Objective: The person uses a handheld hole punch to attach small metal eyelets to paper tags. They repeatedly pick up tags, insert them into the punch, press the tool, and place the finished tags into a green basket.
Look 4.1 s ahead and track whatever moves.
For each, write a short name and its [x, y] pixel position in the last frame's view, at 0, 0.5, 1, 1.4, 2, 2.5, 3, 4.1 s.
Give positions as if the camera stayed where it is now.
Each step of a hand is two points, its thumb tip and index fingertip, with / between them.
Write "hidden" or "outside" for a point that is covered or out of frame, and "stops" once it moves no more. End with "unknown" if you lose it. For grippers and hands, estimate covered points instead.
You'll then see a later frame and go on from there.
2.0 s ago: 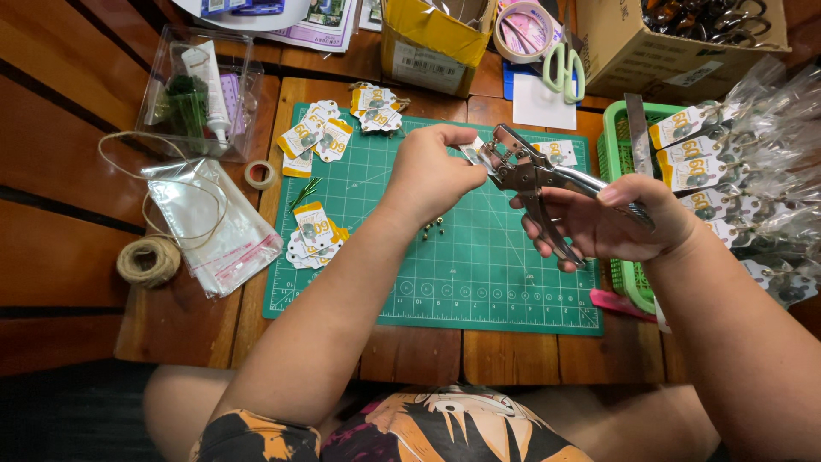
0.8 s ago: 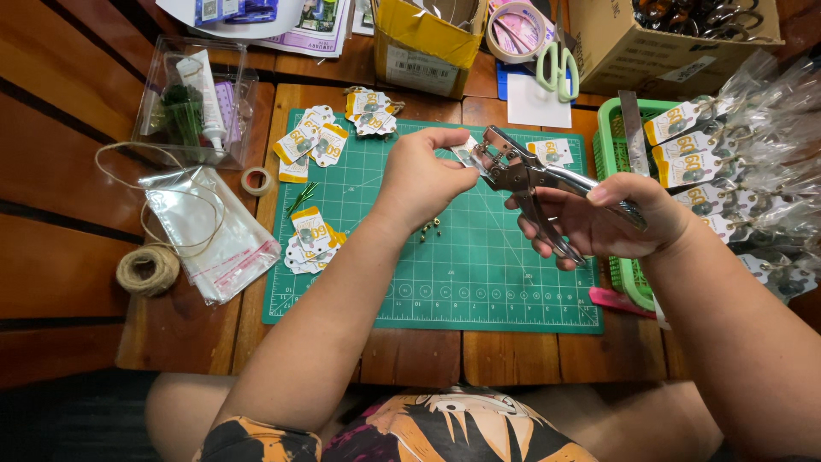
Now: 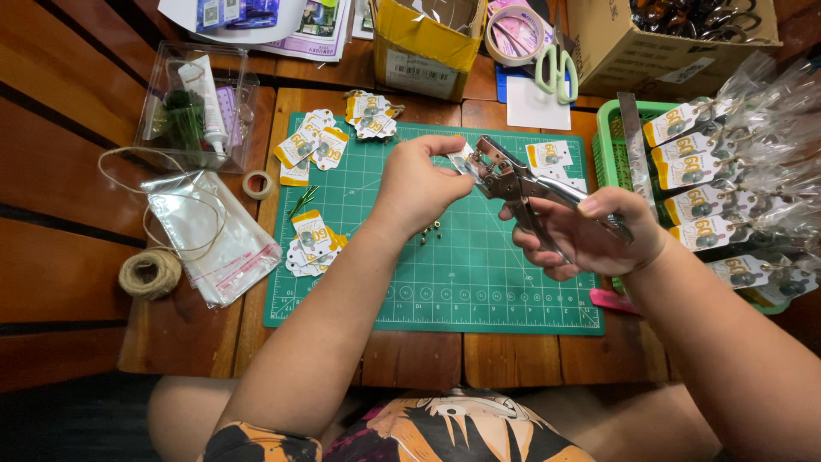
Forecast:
metal eyelet punch pliers: [521, 184] [517, 190] [510, 209] [485, 268] stops
white and yellow paper tag: [460, 158] [456, 157] [451, 157] [409, 167] [397, 180] [403, 176] [433, 185] [449, 195]
small brass eyelet: hidden hidden hidden hidden hidden [437, 220] [452, 175] [466, 185]
left hand: [474, 179]/[461, 146] [468, 185]/[457, 148] [447, 183]/[439, 142] [405, 174]/[396, 152] [399, 174]/[380, 154] [396, 171]/[388, 169] [432, 183]/[432, 165] [465, 208]/[463, 172]
right hand: [594, 215]/[503, 218] [586, 224]/[507, 223] [557, 252]/[483, 240] [497, 325]/[493, 247] [445, 240]/[439, 234] [444, 223]/[443, 220] [459, 176]/[455, 172] [469, 181]/[470, 177]

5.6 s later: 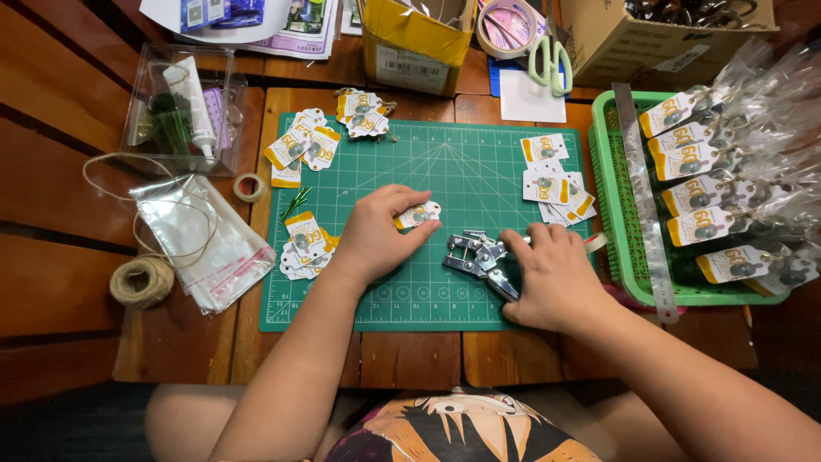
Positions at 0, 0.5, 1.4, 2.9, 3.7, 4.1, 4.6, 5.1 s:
metal eyelet punch pliers: [491, 262] [510, 227] [528, 213] [522, 199] [518, 200] [512, 200] stops
white and yellow paper tag: [418, 216] [429, 226] [418, 217] [424, 202] [421, 200] [420, 191] stops
small brass eyelet: [434, 209] [450, 227] [447, 216] [454, 203] [450, 201] [452, 193] stops
left hand: [432, 224]/[430, 192] [443, 243]/[446, 215] [437, 236]/[437, 206] [453, 219]/[448, 189] [449, 215]/[447, 188] [446, 203]/[444, 189] stops
right hand: [514, 308]/[508, 239] [533, 259]/[530, 192] [543, 215]/[554, 171] [539, 200]/[551, 155] [534, 206]/[540, 167] [518, 229]/[533, 167] [519, 229]/[531, 163] [520, 228]/[528, 162]

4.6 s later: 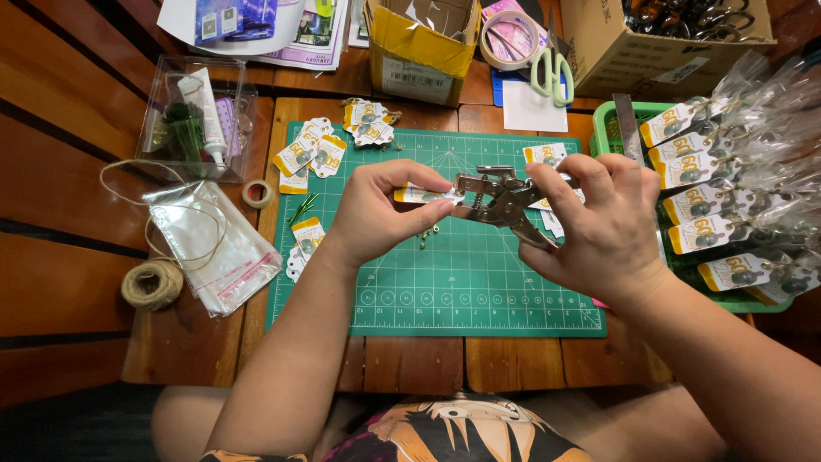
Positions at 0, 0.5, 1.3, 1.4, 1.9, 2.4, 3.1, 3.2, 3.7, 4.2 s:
metal eyelet punch pliers: [514, 201] [512, 201] [510, 204] [507, 208] [479, 244] [476, 247] [477, 239] stops
left hand: [451, 206]/[447, 192] [448, 202]/[443, 194] [446, 203]/[444, 196] [447, 202]/[444, 191] [423, 167]/[421, 201] [496, 249]/[525, 268] [497, 248]/[517, 253] [502, 254]/[525, 253] [516, 274]/[526, 263] [521, 284]/[526, 268]
right hand: [523, 232]/[535, 169] [524, 232]/[531, 168] [521, 235]/[529, 173] [517, 243]/[523, 181] [514, 268]/[450, 272] [524, 275]/[447, 286] [509, 316]/[437, 273] [509, 318]/[441, 273] [508, 313]/[451, 286] [500, 317]/[466, 286]

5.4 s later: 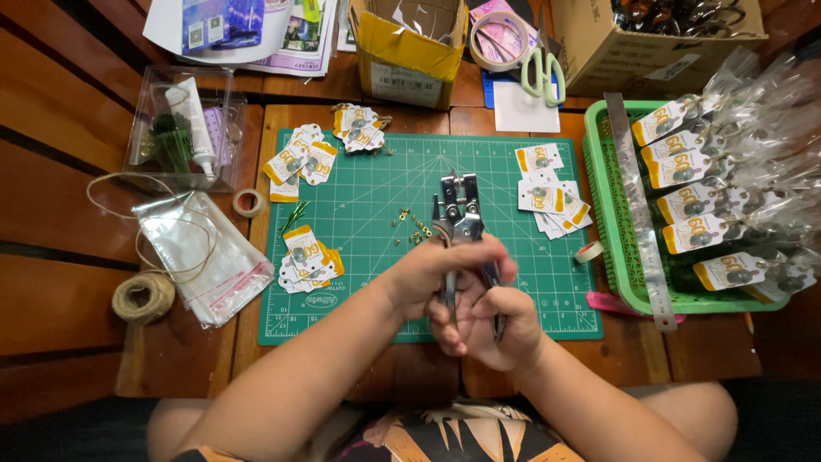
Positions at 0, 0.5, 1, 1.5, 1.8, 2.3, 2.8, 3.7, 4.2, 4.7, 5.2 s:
metal eyelet punch pliers: [466, 234] [464, 240] [467, 247] [480, 269] [510, 261] [504, 268] [506, 263] [506, 260] [507, 262] [499, 263] [496, 253]
white and yellow paper tag: [453, 184] [444, 185] [442, 212] [414, 198] [384, 191] [323, 172] [293, 146] [284, 164] stops
white and yellow paper tag: [304, 248] [304, 248] [304, 248] [304, 248] [304, 248] [304, 248] [304, 248] [304, 248] [300, 250] [297, 253] [387, 216]
small brass eyelet: hidden hidden hidden [431, 181] [402, 169] hidden hidden hidden hidden hidden hidden
left hand: [486, 249]/[503, 261] [423, 201]/[436, 193] [442, 218]/[440, 193] [408, 198]/[394, 192] [380, 189]/[363, 193] [326, 171]/[308, 169] [290, 157]/[280, 139] [302, 257]/[285, 224] [315, 260]/[294, 223] [315, 267]/[294, 231] [386, 216]/[385, 229]
right hand: [481, 316]/[438, 292] [498, 325]/[427, 285] [500, 341]/[428, 279] [521, 347]/[462, 288] [536, 318]/[499, 281] [534, 310]/[511, 288] [532, 288]/[526, 262] [528, 282]/[530, 249] [489, 329]/[530, 254] [505, 294]/[532, 262] [511, 279]/[518, 289]

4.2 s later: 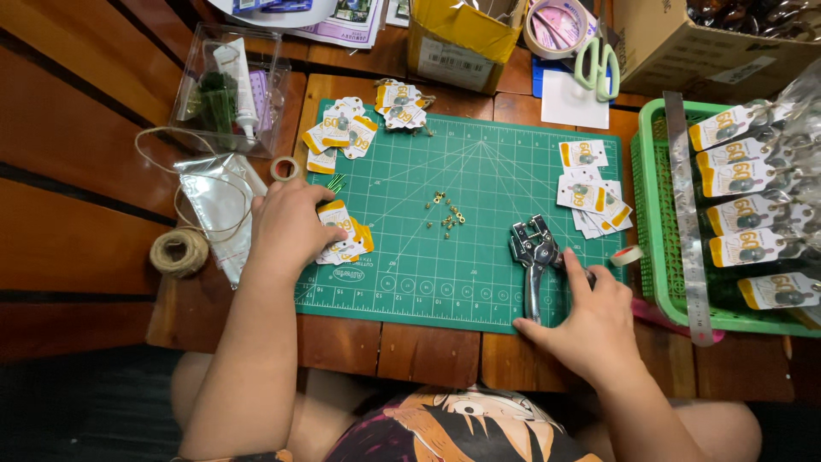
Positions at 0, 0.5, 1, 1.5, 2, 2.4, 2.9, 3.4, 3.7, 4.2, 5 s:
metal eyelet punch pliers: [543, 257] [535, 257] [535, 245] [549, 219] [547, 234] [519, 222] [510, 209] [577, 176] [586, 163] [590, 140] [587, 142]
white and yellow paper tag: [336, 222] [333, 224] [435, 194] [521, 191] [547, 199] [529, 191] [522, 184] [503, 176] [502, 168] [508, 161] [506, 157]
left hand: [348, 234]/[331, 195] [348, 241]/[330, 203] [431, 195]/[427, 208] [500, 182]/[504, 198] [527, 186]/[524, 204] [523, 183]/[517, 201] [513, 181]/[512, 203] [496, 161]/[475, 180] [495, 152]/[481, 161] [499, 146]/[489, 157] [498, 141]/[474, 160]
right hand: [517, 322]/[567, 250] [539, 288]/[570, 260] [548, 273]/[554, 285] [547, 253]/[536, 239] [563, 294]/[557, 269] [540, 251]/[534, 226] [480, 280]/[529, 196] [556, 266]/[602, 160] [596, 223]/[633, 116] [633, 171]/[640, 87] [631, 160]/[632, 103]

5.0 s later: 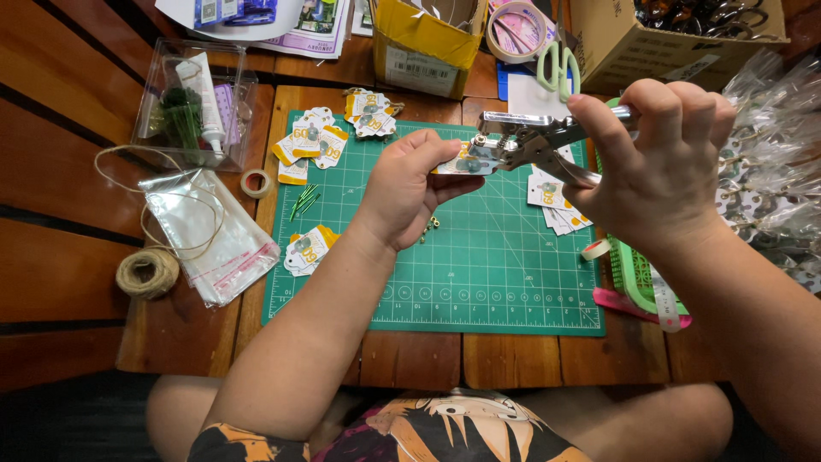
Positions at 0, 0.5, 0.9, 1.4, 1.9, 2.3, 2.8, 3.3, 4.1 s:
metal eyelet punch pliers: [544, 140] [543, 143] [543, 146] [543, 145] [541, 148] [534, 149] [528, 152] [528, 155] [491, 249]
white and yellow paper tag: [466, 158] [466, 162] [466, 165] [466, 165] [463, 165] [457, 163] [451, 161] [443, 164] [387, 166]
left hand: [459, 143]/[437, 163] [460, 147]/[436, 168] [460, 148]/[435, 169] [459, 148]/[433, 169] [455, 149]/[435, 168] [450, 148]/[430, 167] [448, 147]/[430, 162] [436, 151]/[425, 158] [386, 169]/[375, 159]
right hand: [587, 155]/[581, 101] [585, 163]/[579, 109] [583, 156]/[579, 113] [584, 158]/[580, 113] [584, 167]/[586, 119] [572, 163]/[586, 122] [552, 170]/[574, 128] [530, 185]/[568, 140] [475, 272]/[509, 226]

